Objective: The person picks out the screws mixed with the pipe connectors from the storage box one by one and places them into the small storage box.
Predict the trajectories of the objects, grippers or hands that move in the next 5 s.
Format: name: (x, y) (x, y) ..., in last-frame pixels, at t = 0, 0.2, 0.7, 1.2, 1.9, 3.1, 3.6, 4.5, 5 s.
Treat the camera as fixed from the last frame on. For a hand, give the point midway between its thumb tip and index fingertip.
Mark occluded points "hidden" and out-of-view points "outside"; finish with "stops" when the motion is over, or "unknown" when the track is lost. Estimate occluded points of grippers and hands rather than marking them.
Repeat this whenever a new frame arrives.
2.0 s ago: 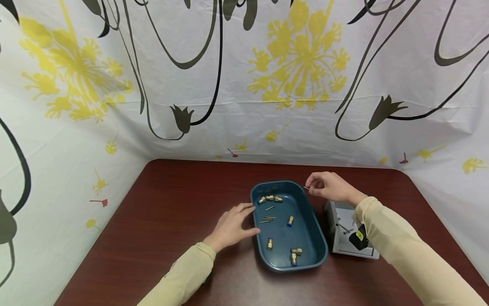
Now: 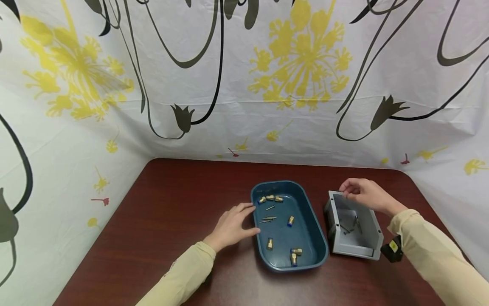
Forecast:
thin metal screw: (270, 217) (270, 217) (270, 217) (270, 217) (270, 217) (269, 217) (268, 218) (271, 200) (284, 195)
right hand: (347, 194) (338, 192) (305, 189) (282, 198) (274, 210) (272, 218) (273, 216) (281, 200) (292, 193)

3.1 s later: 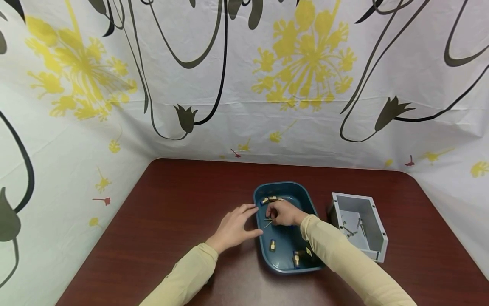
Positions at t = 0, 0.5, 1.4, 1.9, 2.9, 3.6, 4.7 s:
thin metal screw: (272, 218) (271, 219) (274, 201) (287, 196) (320, 189) (344, 191) hidden
right hand: (275, 219) (276, 218) (284, 202) (295, 194) (329, 189) (353, 191) (354, 193)

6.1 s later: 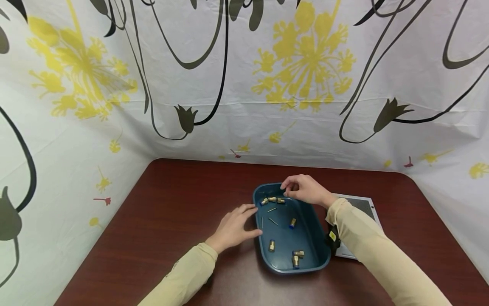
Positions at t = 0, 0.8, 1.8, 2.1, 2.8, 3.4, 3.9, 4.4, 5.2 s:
thin metal screw: (273, 221) (273, 221) hidden hidden (268, 221) (272, 210) (278, 201) (291, 197) (322, 193)
right hand: (288, 191) (276, 208) (273, 219) (272, 219) (273, 220) (278, 209) (285, 202) (297, 197) (327, 193)

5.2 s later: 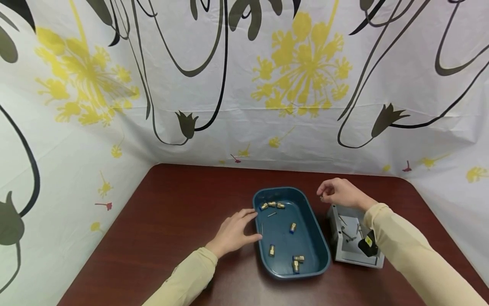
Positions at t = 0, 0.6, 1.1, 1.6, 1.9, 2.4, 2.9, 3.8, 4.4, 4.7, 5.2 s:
thin metal screw: (321, 196) (339, 200) (346, 205) hidden hidden hidden hidden hidden hidden hidden hidden
right hand: (325, 197) (344, 200) (350, 205) (337, 200) (317, 195) (292, 198) (280, 207) (276, 213) (277, 217) stops

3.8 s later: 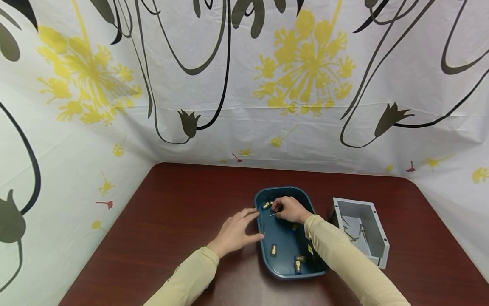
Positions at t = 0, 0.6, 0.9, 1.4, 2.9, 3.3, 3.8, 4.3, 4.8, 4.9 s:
thin metal screw: (274, 214) (274, 218) (274, 218) (274, 219) (291, 207) (300, 206) (315, 205) (331, 205) (343, 207) (344, 208)
right hand: (278, 213) (279, 217) (279, 218) (279, 220) (297, 209) (305, 207) (320, 206) (336, 206) (349, 208) (351, 209)

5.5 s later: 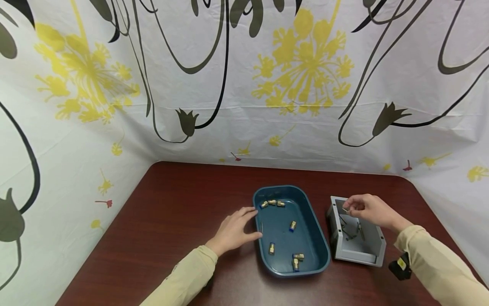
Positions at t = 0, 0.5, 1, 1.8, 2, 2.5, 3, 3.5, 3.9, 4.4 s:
right hand: (352, 210) (350, 210) (332, 199) (282, 205) (273, 211) (265, 220) (265, 221) (267, 221) (265, 220) (267, 224)

